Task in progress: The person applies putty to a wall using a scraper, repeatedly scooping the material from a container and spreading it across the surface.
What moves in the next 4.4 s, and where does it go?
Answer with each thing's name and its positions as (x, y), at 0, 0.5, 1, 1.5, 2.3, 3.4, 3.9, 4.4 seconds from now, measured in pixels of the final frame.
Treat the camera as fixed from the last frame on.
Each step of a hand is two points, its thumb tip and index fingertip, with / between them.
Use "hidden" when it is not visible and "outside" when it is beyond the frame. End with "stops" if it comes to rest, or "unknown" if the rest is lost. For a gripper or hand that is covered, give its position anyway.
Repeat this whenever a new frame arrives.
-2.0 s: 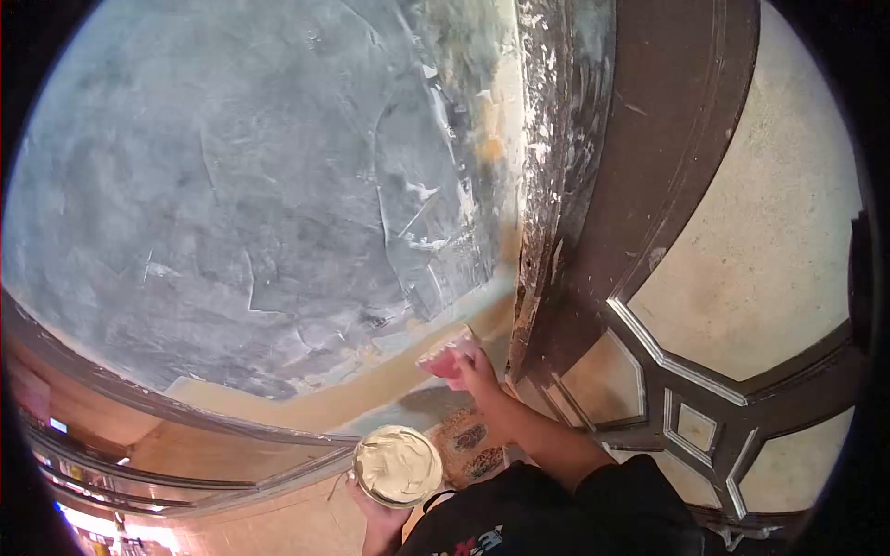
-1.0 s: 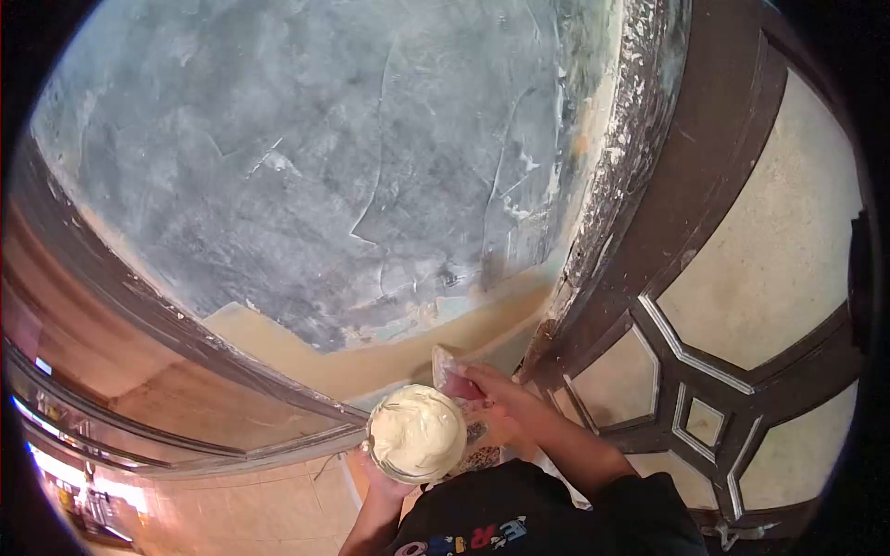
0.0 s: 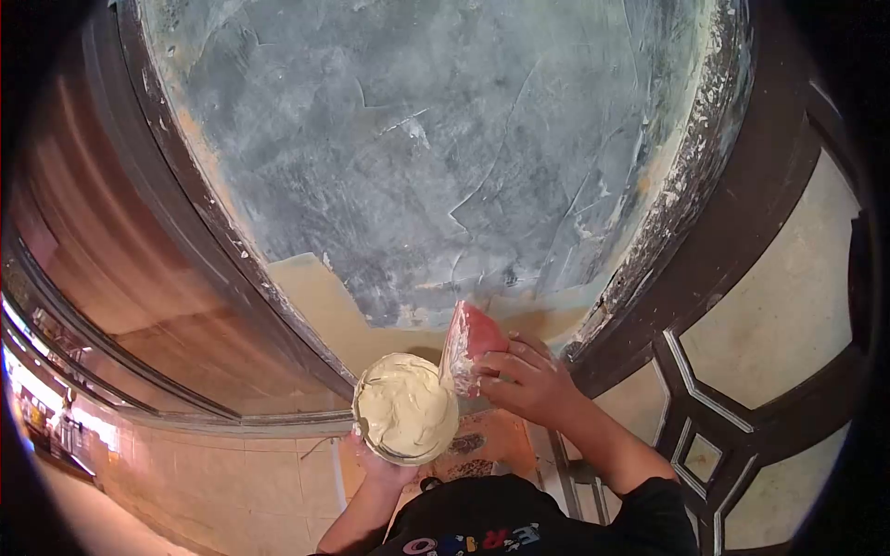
round container of cream putty: (405, 409) (424, 422) (454, 426) (474, 428) (464, 426) (468, 411) (478, 406) (483, 404)
red plastic putty scraper: (470, 347) (467, 358) (513, 364) (524, 340) (523, 342) (534, 335) stops
left hand: (350, 421)/(390, 380) (377, 432)/(414, 397) (404, 431)/(442, 403) (427, 432)/(459, 407) (417, 424)/(451, 402) (430, 405)/(456, 388) (455, 403)/(461, 387) (474, 408)/(462, 390)
right hand: (493, 390)/(489, 383) (485, 394)/(483, 383) (532, 357)/(535, 346) (541, 336)/(534, 340) (539, 338)/(529, 341) (553, 332)/(542, 338) (555, 332)/(544, 337) (557, 327)/(546, 332)

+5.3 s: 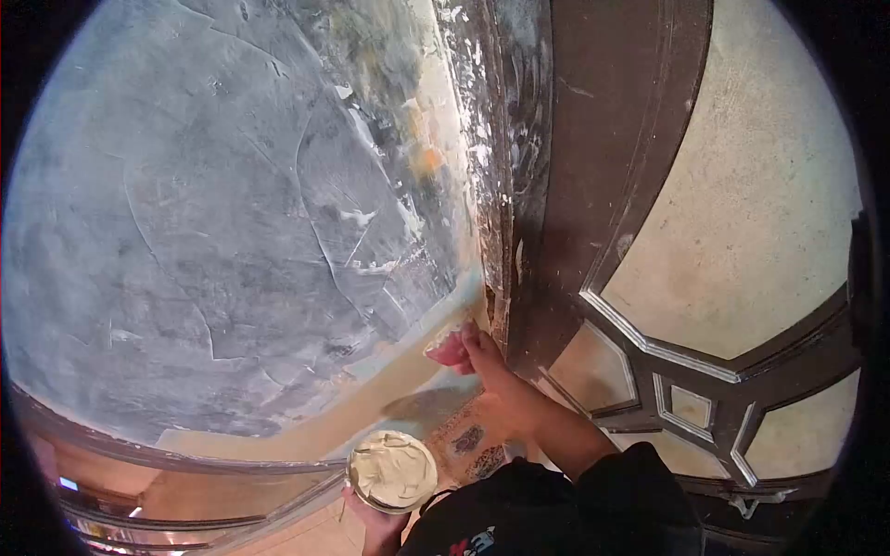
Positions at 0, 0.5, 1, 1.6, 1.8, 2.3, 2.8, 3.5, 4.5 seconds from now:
round container of cream putty: (392, 471) (391, 471) (388, 471) (392, 472) (394, 471) (392, 475) (390, 470) (368, 499) (272, 518)
red plastic putty scraper: (449, 345) (460, 355) (463, 353) (450, 340) (465, 350) (450, 368) (447, 436) (413, 417) (283, 486)
left hand: (346, 482)/(375, 452) (369, 490)/(367, 458) (385, 488)/(360, 457) (353, 481)/(373, 450) (349, 485)/(373, 452) (355, 498)/(367, 460) (345, 497)/(370, 454) (318, 519)/(349, 476) (245, 545)/(253, 494)
right hand: (466, 334)/(462, 340) (474, 338)/(469, 346) (478, 338)/(471, 345) (472, 334)/(466, 339) (477, 343)/(476, 346) (455, 359)/(451, 360) (431, 424)/(427, 438) (418, 404)/(413, 403) (327, 514)/(309, 514)

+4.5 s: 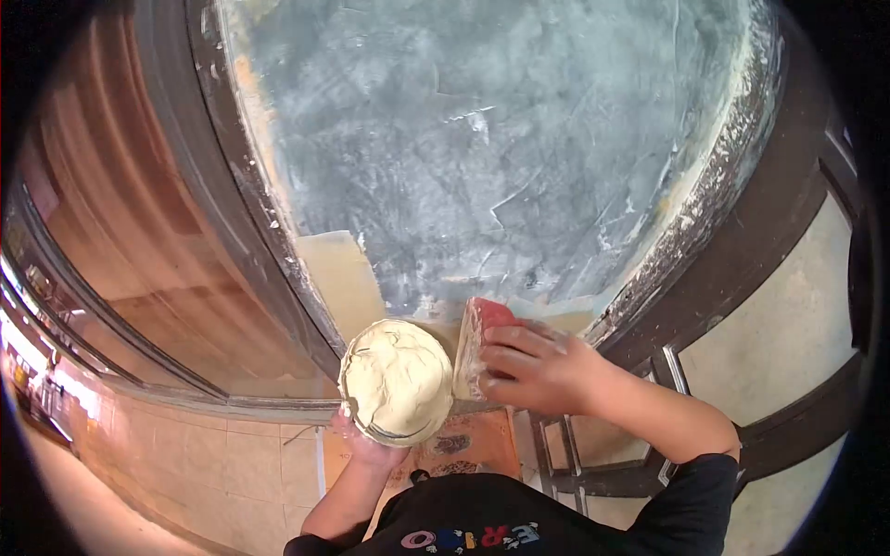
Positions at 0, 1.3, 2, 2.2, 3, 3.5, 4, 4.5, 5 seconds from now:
round container of cream putty: (396, 382) (429, 394) (427, 396) (437, 405) (410, 395) (410, 387) (415, 385) (432, 391) (468, 400)
red plastic putty scraper: (483, 345) (457, 334) (455, 365) (454, 375) (526, 360) (501, 312) (471, 318) (496, 335) (514, 375)
left hand: (337, 399)/(380, 351) (360, 391)/(409, 358) (358, 408)/(404, 359) (361, 410)/(409, 362) (342, 395)/(389, 354) (339, 398)/(387, 349) (340, 395)/(390, 348) (360, 398)/(416, 355) (406, 409)/(452, 368)
right hand: (509, 387)/(497, 380) (473, 384)/(478, 383) (462, 395)/(455, 395) (473, 364)/(451, 346) (520, 348)/(523, 324) (532, 339)/(530, 339) (511, 370)/(512, 366) (521, 374)/(515, 373) (533, 380)/(527, 378)

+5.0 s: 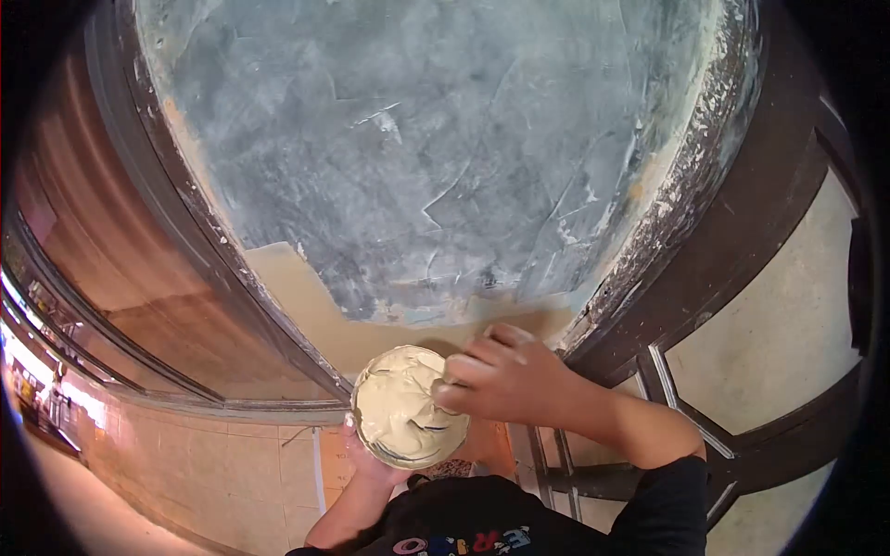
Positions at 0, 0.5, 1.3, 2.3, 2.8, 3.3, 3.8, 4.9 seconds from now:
round container of cream putty: (409, 407) (447, 410) (467, 417) (459, 411) stops
red plastic putty scraper: (445, 385) (491, 351) (521, 373) (530, 341) (536, 345) (540, 344) (542, 344) (541, 335)
left hand: (343, 414)/(396, 374) (380, 420)/(426, 381) (410, 407)/(457, 387) unknown
right hand: (468, 390)/(458, 389) (504, 369)/(508, 360) (537, 365)/(536, 365) (546, 336)/(538, 340) (553, 338)/(544, 341) (558, 337)/(547, 340) (560, 340)/(553, 341) (557, 330)/(550, 332)

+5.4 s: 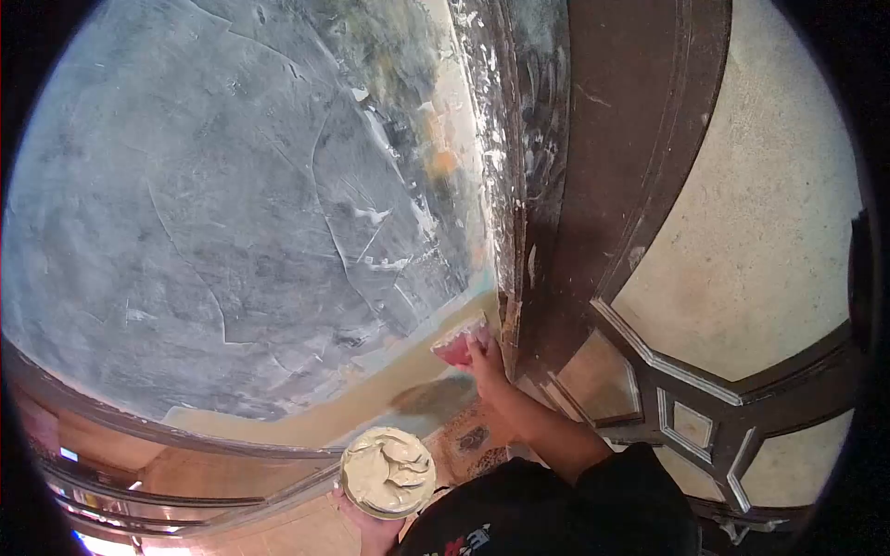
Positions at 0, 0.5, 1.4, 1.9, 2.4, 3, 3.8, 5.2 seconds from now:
round container of cream putty: (388, 473) (388, 473) (394, 467) (420, 454) (428, 455) (390, 487) (340, 532) (311, 535)
red plastic putty scraper: (460, 342) (445, 361) (462, 337) (470, 330) (467, 324) (440, 360) (378, 453) (359, 455)
left hand: (338, 494)/(356, 451) (419, 492)/(357, 457) (363, 488)/(366, 454) (371, 484)/(389, 436) (383, 476)/(400, 437) (337, 504)/(368, 465) (304, 545)/(326, 516) (282, 545)/(300, 521)
right hand: (468, 337)/(472, 336) (451, 355)/(455, 357) (475, 335)/(477, 333) (486, 320)/(481, 321) (481, 326)/(481, 319) (449, 360)/(450, 357) (386, 454)/(392, 452) (367, 460)/(368, 456)

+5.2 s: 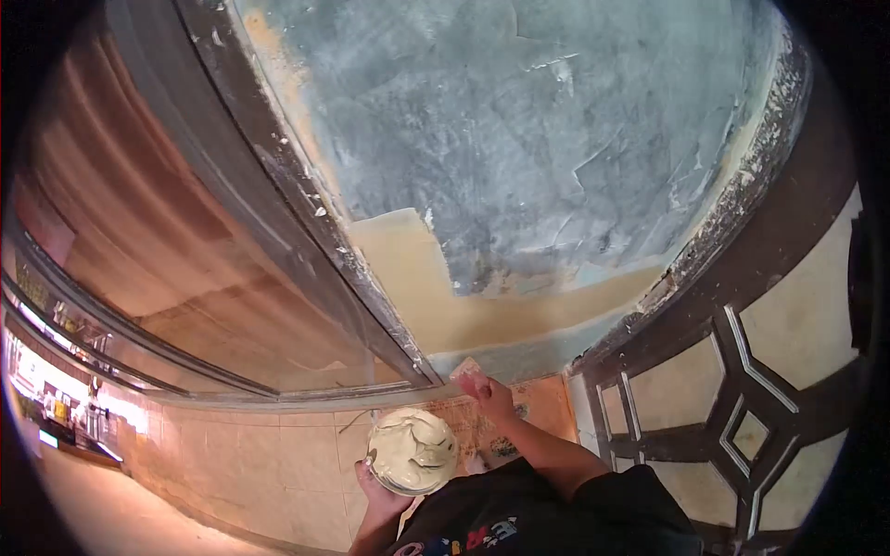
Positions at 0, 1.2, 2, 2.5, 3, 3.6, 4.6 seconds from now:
round container of cream putty: (412, 450) (509, 423) (540, 422) (551, 426) (542, 428) (522, 414) (466, 411)
red plastic putty scraper: (469, 377) (591, 362) (604, 364) (615, 369) (611, 376) (597, 355) (552, 373)
left hand: (367, 455)/(399, 430) (469, 431)/(494, 402) (493, 432)/(521, 398) (504, 432)/(532, 400) (492, 441)/(520, 404) (477, 440)/(496, 399) (449, 456)/(441, 411)
right hand: (478, 384)/(477, 381) (608, 349)/(605, 340) (624, 355)/(620, 350) (631, 359)/(627, 353) (628, 372)/(626, 359) (620, 357)/(621, 342) (578, 409)/(571, 407)

